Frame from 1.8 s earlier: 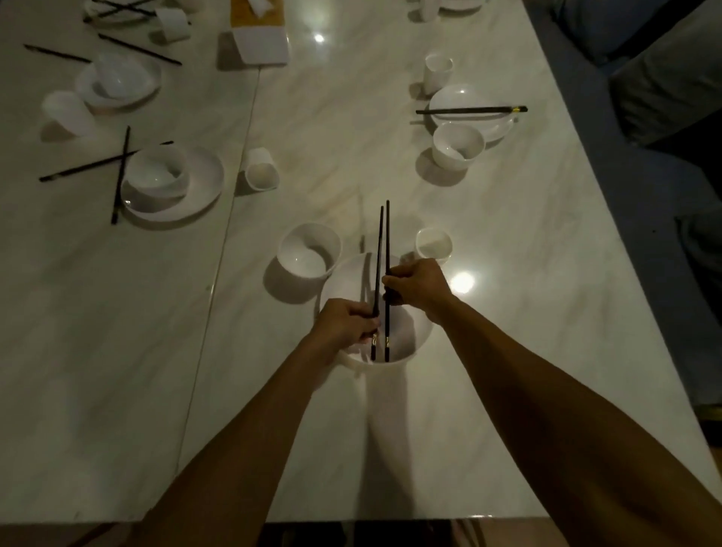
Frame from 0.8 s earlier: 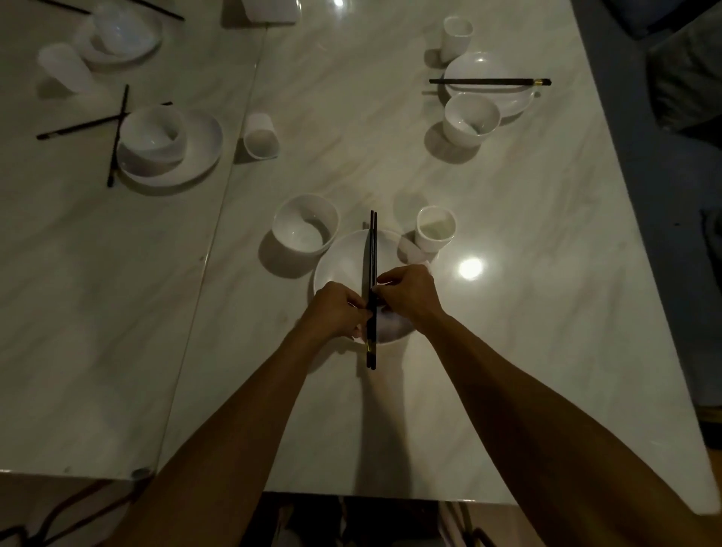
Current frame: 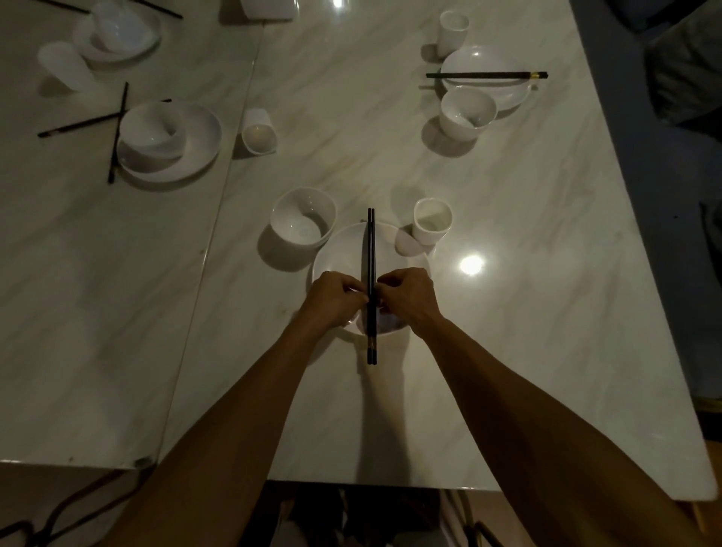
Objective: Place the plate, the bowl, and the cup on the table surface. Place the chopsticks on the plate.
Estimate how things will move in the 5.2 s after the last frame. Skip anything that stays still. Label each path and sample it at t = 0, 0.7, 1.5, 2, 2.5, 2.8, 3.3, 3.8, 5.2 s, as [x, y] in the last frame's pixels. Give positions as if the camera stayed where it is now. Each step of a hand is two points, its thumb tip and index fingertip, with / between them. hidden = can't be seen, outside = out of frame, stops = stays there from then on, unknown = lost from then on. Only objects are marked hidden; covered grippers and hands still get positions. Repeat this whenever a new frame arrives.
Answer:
black chopstick: [369, 286] [367, 265] stops
black chopstick: [375, 286] [371, 264] stops
white plate: [173, 144] [173, 144] [173, 144] [173, 144] [180, 144] [174, 148] [116, 207] [85, 244] [62, 269]
white bowl: [152, 131] [152, 131] [152, 131] [152, 131] [157, 125] [141, 133] [17, 188] outside outside
left hand: [366, 299]/[367, 292] [336, 274]/[327, 259] [92, 247]/[75, 206] [97, 194]/[62, 152] [172, 155]/[137, 91] [155, 162]/[121, 99] [35, 213]/outside outside outside
right hand: [377, 286]/[377, 284] [380, 263]/[387, 251] [191, 235]/[207, 177] [156, 181]/[193, 164] [193, 166]/[219, 156] [186, 171]/[215, 157] [136, 234]/[165, 217] [112, 265]/[131, 247] [81, 257]/[109, 244]

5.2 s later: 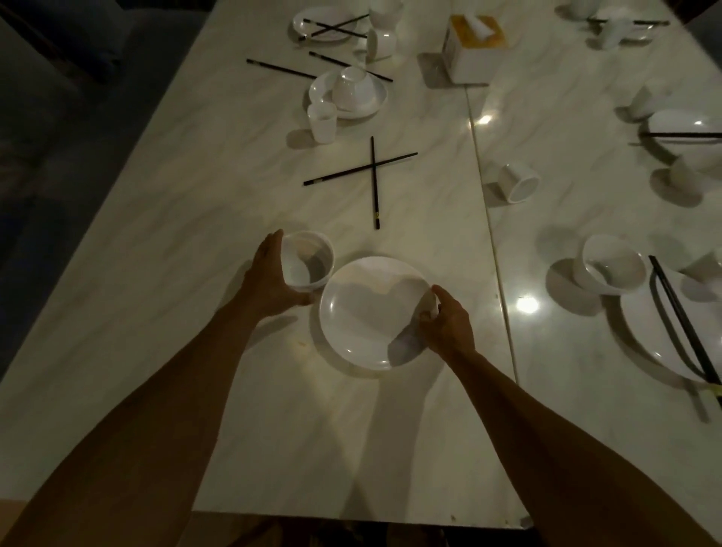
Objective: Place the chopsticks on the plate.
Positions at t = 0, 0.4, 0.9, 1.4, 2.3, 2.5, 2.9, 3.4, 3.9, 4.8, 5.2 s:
small white cup: [519, 182] [519, 182] [520, 177] [503, 217] [444, 263] stops
black chopstick: [361, 168] [361, 168] [361, 168] [361, 168] [361, 168] [361, 168] [361, 168] [361, 168] [365, 168] [376, 262] [374, 318]
black chopstick: [375, 183] [375, 183] [375, 183] [375, 183] [375, 183] [375, 183] [375, 183] [375, 183] [374, 185] [392, 268] [384, 316]
left hand: [322, 298]/[278, 230] [412, 246]/[391, 198] [454, 246]/[435, 217] [432, 250]/[417, 228] [325, 289]/[283, 237] [330, 283]/[285, 229] [334, 285]/[285, 230] [340, 194]/[322, 173] [339, 175]/[336, 171] [376, 288]/[375, 289] [373, 335]/[370, 340]
right hand: [415, 301]/[424, 288] [476, 231]/[505, 223] [498, 181]/[535, 180] [475, 223]/[504, 201] [413, 265]/[462, 247] [413, 268]/[453, 252] [409, 266]/[464, 248] [393, 191]/[403, 189] [365, 198]/[381, 200] [387, 290]/[395, 281] [378, 337]/[391, 329]

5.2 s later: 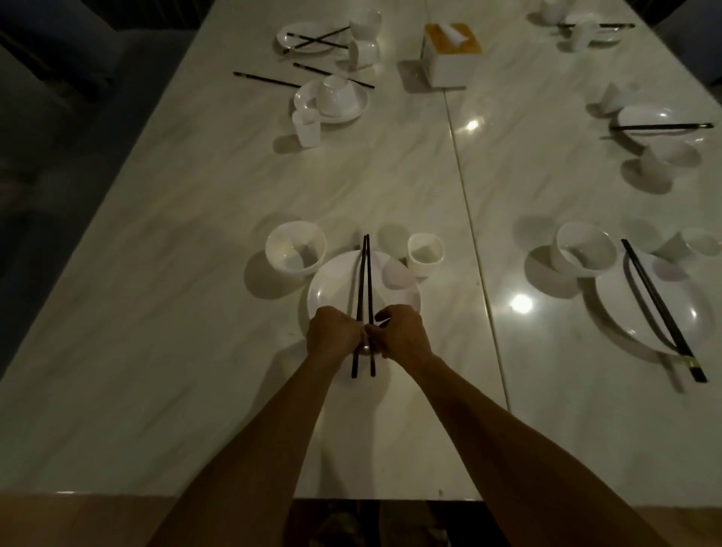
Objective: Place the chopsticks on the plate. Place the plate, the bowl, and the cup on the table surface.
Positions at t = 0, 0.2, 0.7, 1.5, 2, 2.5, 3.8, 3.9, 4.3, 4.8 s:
left hand: [360, 323]/[357, 328] [360, 324]/[359, 329] [354, 326]/[356, 320] [338, 322]/[330, 310] [239, 293]/[219, 262] [101, 295]/[97, 256] [134, 173]/[155, 138] [131, 167]/[152, 130] [160, 136]/[185, 105] [208, 85]/[231, 63]
right hand: [364, 325]/[378, 318] [364, 328]/[377, 316] [358, 331]/[370, 315] [376, 316]/[383, 301] [324, 278]/[340, 238] [193, 308]/[232, 265] [152, 219]/[201, 192] [145, 213]/[196, 187] [162, 177]/[206, 156] [208, 129]/[249, 116]

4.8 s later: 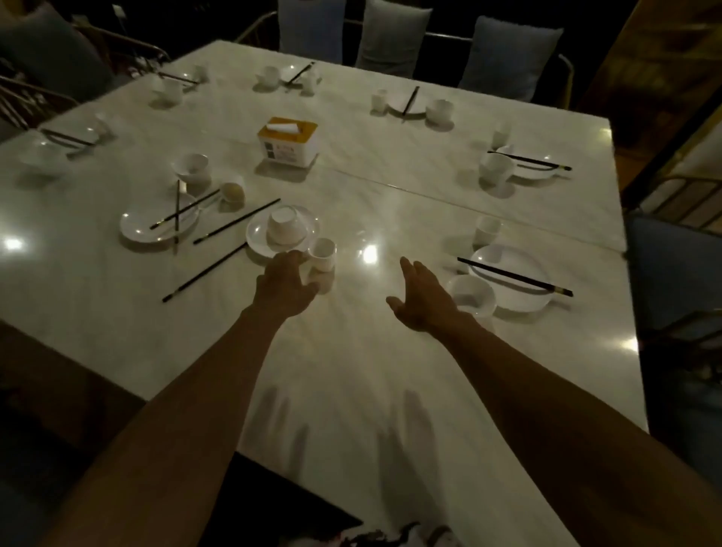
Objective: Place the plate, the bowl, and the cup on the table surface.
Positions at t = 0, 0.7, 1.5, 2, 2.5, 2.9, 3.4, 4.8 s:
white plate: [283, 232] [283, 232] [283, 232] [283, 237] [281, 253] [278, 253] [284, 257] [271, 290]
white bowl: [284, 226] [284, 226] [284, 226] [284, 226] [282, 247] [278, 245] [284, 250] [275, 283]
small white cup: [323, 254] [323, 254] [327, 254] [329, 260] [330, 268] [317, 264] stops
left hand: [321, 283]/[303, 255] [267, 252]/[266, 236] [265, 246]/[263, 243] [258, 246]/[252, 239] [255, 261]/[250, 253] [245, 267]/[247, 254] [226, 261]/[228, 249] [281, 298]/[286, 258]
right hand: [389, 296]/[406, 255] [308, 268]/[349, 247] [305, 252]/[342, 243] [306, 257]/[344, 247] [305, 264]/[344, 255] [290, 258]/[317, 249] [280, 274]/[300, 277] [280, 303]/[301, 307]

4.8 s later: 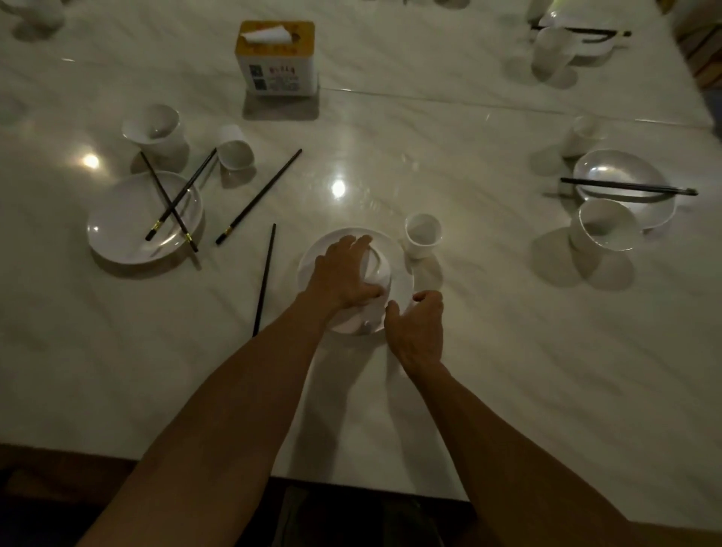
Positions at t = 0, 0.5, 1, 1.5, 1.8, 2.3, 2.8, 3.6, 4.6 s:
white bowl: [363, 271] [320, 261] [287, 220] [276, 228] [278, 229] [278, 229] [278, 229] [286, 229] [293, 234]
small white cup: [422, 235] [422, 235] [422, 235] [422, 235] [422, 235] [428, 234] [436, 246] [435, 248] [433, 241]
black chopstick: [265, 288] [265, 288] [241, 286] [213, 277] [220, 265] stops
left hand: [385, 290]/[366, 234] [307, 239]/[325, 248] [258, 283]/[251, 283] [236, 285]/[234, 289] [247, 253]/[235, 245] [307, 285]/[300, 286] [315, 295]/[320, 298] [321, 243]/[260, 207] [325, 251]/[263, 211]
right hand: [392, 299]/[418, 295] [304, 291]/[336, 228] [267, 253]/[285, 191] [257, 257]/[273, 196] [282, 231]/[312, 186] [404, 246]/[442, 222] [408, 252]/[452, 236] [405, 271]/[466, 240] [404, 255]/[467, 224]

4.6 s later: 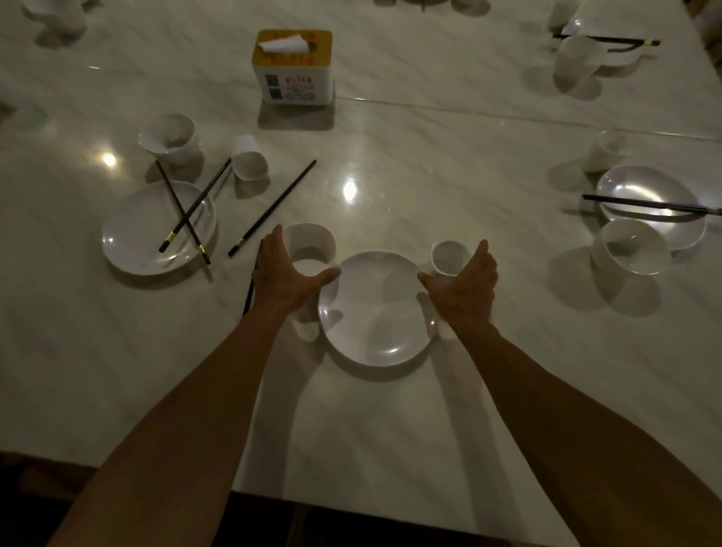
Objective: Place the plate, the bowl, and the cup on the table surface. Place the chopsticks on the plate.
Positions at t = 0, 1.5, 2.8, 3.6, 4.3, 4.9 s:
black chopstick: [249, 295] [214, 316] [386, 318] [379, 313] [383, 306] [383, 306]
black chopstick: [273, 208] [212, 267] [375, 311] [375, 312] [379, 306] [379, 306]
left hand: [338, 268]/[277, 225] [205, 285]/[201, 290] [374, 320]/[372, 325] [376, 325]/[374, 323] [367, 317]/[363, 325] [208, 275]/[191, 248]
right hand: [419, 273]/[485, 243] [233, 323]/[245, 323] [387, 318]/[392, 326] [381, 315]/[380, 315] [389, 305]/[395, 298] [290, 262]/[308, 224]

